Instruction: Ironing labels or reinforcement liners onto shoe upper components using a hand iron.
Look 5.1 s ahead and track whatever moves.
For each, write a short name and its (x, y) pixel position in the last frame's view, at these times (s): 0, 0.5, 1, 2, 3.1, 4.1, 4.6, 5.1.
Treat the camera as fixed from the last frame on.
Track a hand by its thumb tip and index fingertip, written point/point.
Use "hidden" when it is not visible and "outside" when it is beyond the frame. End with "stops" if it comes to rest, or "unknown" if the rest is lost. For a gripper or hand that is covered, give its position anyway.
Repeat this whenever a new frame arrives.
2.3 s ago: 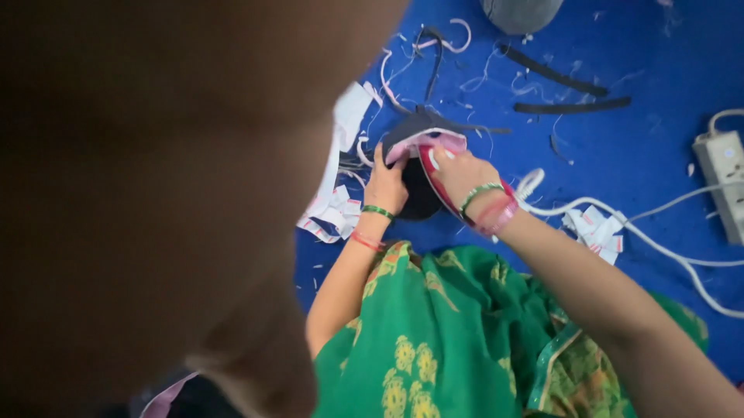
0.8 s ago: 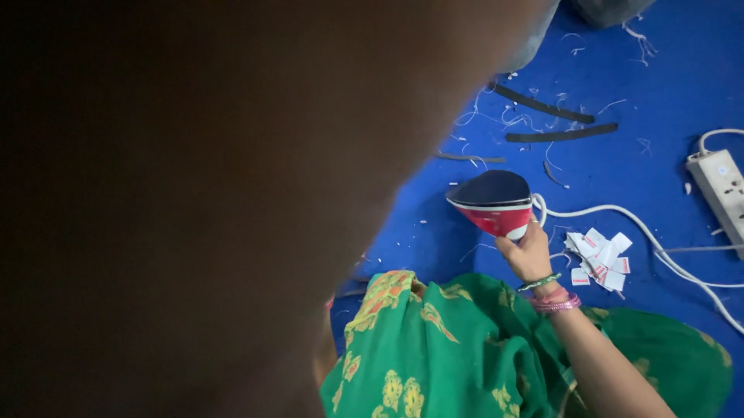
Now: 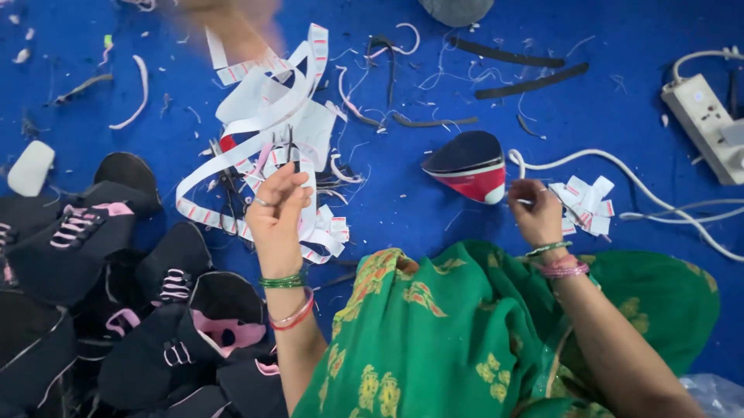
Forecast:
red and white hand iron: (468, 168) (468, 168) (468, 168) (468, 168) (471, 90) (471, 96) stops
navy shoe upper with pink lining: hidden hidden hidden hidden hidden (423, 162) (411, 151) (419, 155)
small white label: hidden hidden hidden hidden hidden hidden (339, 206) (407, 143)
left hand: (300, 191)/(291, 168) (303, 194)/(296, 172) (322, 197)/(320, 176) (226, 241)/(202, 224) (184, 206)/(138, 189) (368, 205)/(366, 192) (338, 206)/(335, 197) (405, 147)/(408, 144)
right hand: (509, 200)/(512, 185) (677, 190)/(720, 169) (561, 190)/(556, 173) (570, 157)/(586, 118) (480, 123)/(498, 105) (466, 181)/(481, 165) (410, 183)/(405, 150) (417, 188)/(422, 146)

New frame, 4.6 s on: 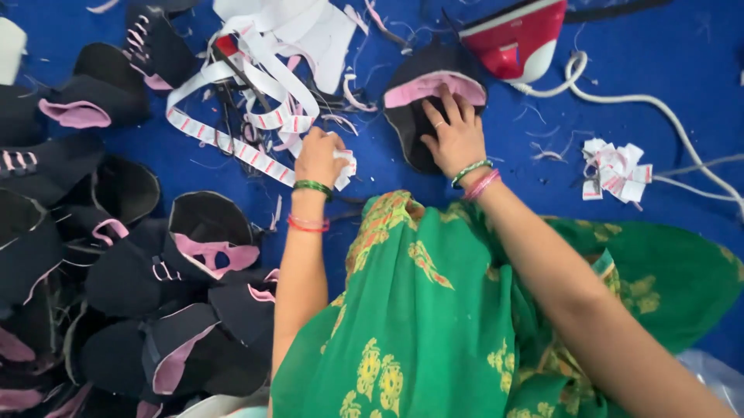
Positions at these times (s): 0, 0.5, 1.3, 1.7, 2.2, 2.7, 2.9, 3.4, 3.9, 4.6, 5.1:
red and white hand iron: (517, 41) (517, 41) (517, 41) (517, 41) (535, 44) (497, 106) (507, 113) (510, 107) (482, 120) (508, 129) (485, 123)
navy shoe upper with pink lining: (432, 104) (440, 110) (441, 108) (439, 105) (440, 103) (449, 97) (452, 96) (457, 99) (451, 104) stops
small white label: (344, 160) (431, 94) (440, 98) (442, 96) (436, 87) hidden hidden hidden hidden (443, 98) hidden
left hand: (343, 159)/(341, 149) (427, 100)/(431, 96) (426, 127)/(434, 98) (425, 124)/(432, 94) (434, 132)/(429, 89) (437, 130)/(431, 87) (434, 129)/(434, 86) (429, 122)/(434, 88) (429, 140)/(421, 95) stops
right hand: (426, 142)/(427, 103) (433, 148)/(446, 101) (435, 150)/(443, 104) (449, 141)/(464, 105) (522, 67)/(565, 38) (454, 110)/(469, 72) (461, 113)/(477, 78) (463, 110)/(480, 75) (453, 116)/(463, 81) (469, 121)/(486, 95) (452, 120)/(469, 91)

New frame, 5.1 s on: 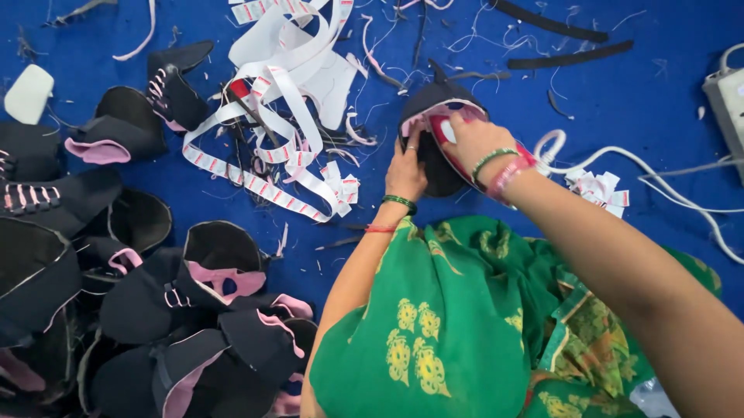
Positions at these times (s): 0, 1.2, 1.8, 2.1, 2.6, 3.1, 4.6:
red and white hand iron: (474, 145) (563, 95) (550, 107) stops
navy shoe upper with pink lining: (224, 264) (196, 256) (433, 148) (440, 145) (436, 147) (439, 144) (449, 139)
left hand: (422, 166)/(417, 119) (242, 214)/(211, 193) (414, 193)/(426, 180) (423, 200)/(437, 187) (420, 181)/(416, 151) (422, 184)/(408, 140) (440, 149)/(445, 134)
right hand: (445, 143)/(459, 119) (544, 121)/(564, 92) (505, 198)/(507, 192) (472, 180)/(470, 164) (476, 162)/(488, 153) (453, 170)/(455, 154) (448, 186)/(451, 138)

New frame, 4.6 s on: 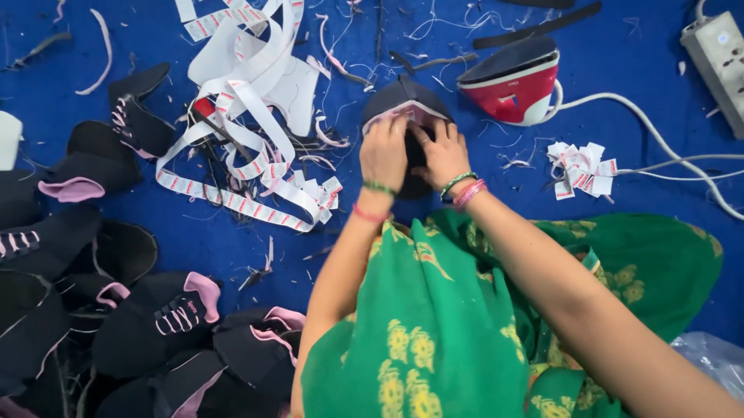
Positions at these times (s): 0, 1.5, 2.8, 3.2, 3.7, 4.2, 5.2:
red and white hand iron: (514, 84) (502, 77) (446, 143) (430, 152) (426, 156) (426, 158) (527, 91)
navy shoe upper with pink lining: (406, 125) (403, 129) (406, 127) (396, 130) (387, 141) (397, 130) hidden
left hand: (401, 136)/(404, 120) (406, 155)/(397, 117) (387, 152)/(381, 123) (384, 161)/(366, 122) (375, 163)/(358, 123) (382, 166)/(365, 120) outside
right hand: (416, 173)/(411, 123) (506, 113)/(535, 90) (418, 132)/(421, 101) (394, 138)/(399, 114) (390, 142)/(392, 128) (400, 149)/(409, 118) (526, 100)/(555, 80)

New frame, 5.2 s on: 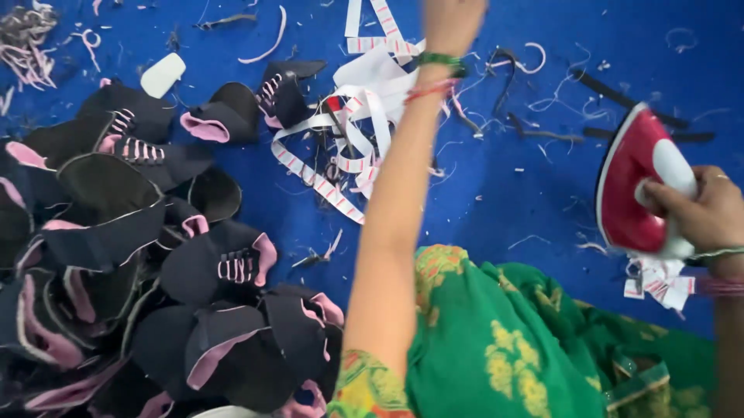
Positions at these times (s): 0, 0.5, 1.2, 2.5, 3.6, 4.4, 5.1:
red and white hand iron: (643, 183) (658, 194) (644, 183) (644, 183) (644, 183) (644, 183) (569, 221)
navy shoe upper with pink lining: (285, 95) (310, 113) (512, 180) (505, 180) (508, 180) (501, 187) (501, 185)
small white label: hidden hidden hidden (485, 189) (508, 172) stops
left hand: (447, 28)/(444, 13) (299, 98)/(301, 96) (483, 182)/(495, 175) (492, 191)/(493, 191) (499, 178)/(506, 167) (493, 201)/(500, 173) (495, 204)/(501, 172)
right hand: (638, 192)/(668, 185) (642, 218)/(666, 196) (567, 222)/(570, 213) (498, 236)/(516, 179) (504, 232)/(513, 174) (564, 227)/(595, 215) (535, 214)/(552, 189)

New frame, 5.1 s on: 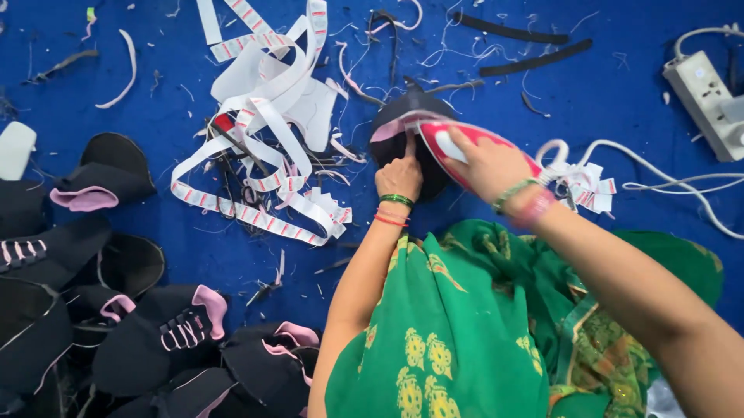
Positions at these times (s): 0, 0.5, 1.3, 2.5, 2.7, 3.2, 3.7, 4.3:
red and white hand iron: (479, 159) (471, 141) (458, 151) (452, 143) (456, 146) (517, 185) (545, 97) (537, 102)
navy shoe upper with pink lining: (413, 139) (414, 138) (417, 135) (416, 141) (416, 141) (388, 129) hidden hidden
left hand: (414, 160)/(408, 126) (410, 158)/(406, 125) (405, 162)/(389, 126) (403, 165)/(391, 122) (402, 168)/(390, 126) (371, 121)/(364, 86) (351, 109)/(334, 52) (361, 174)/(353, 142)
right hand: (447, 162)/(455, 131) (432, 139)/(437, 116) (430, 140)/(433, 113) (422, 140)/(426, 121) (419, 143)/(423, 124) (489, 160)/(506, 142) (539, 126)/(556, 103) (528, 132)/(558, 109)

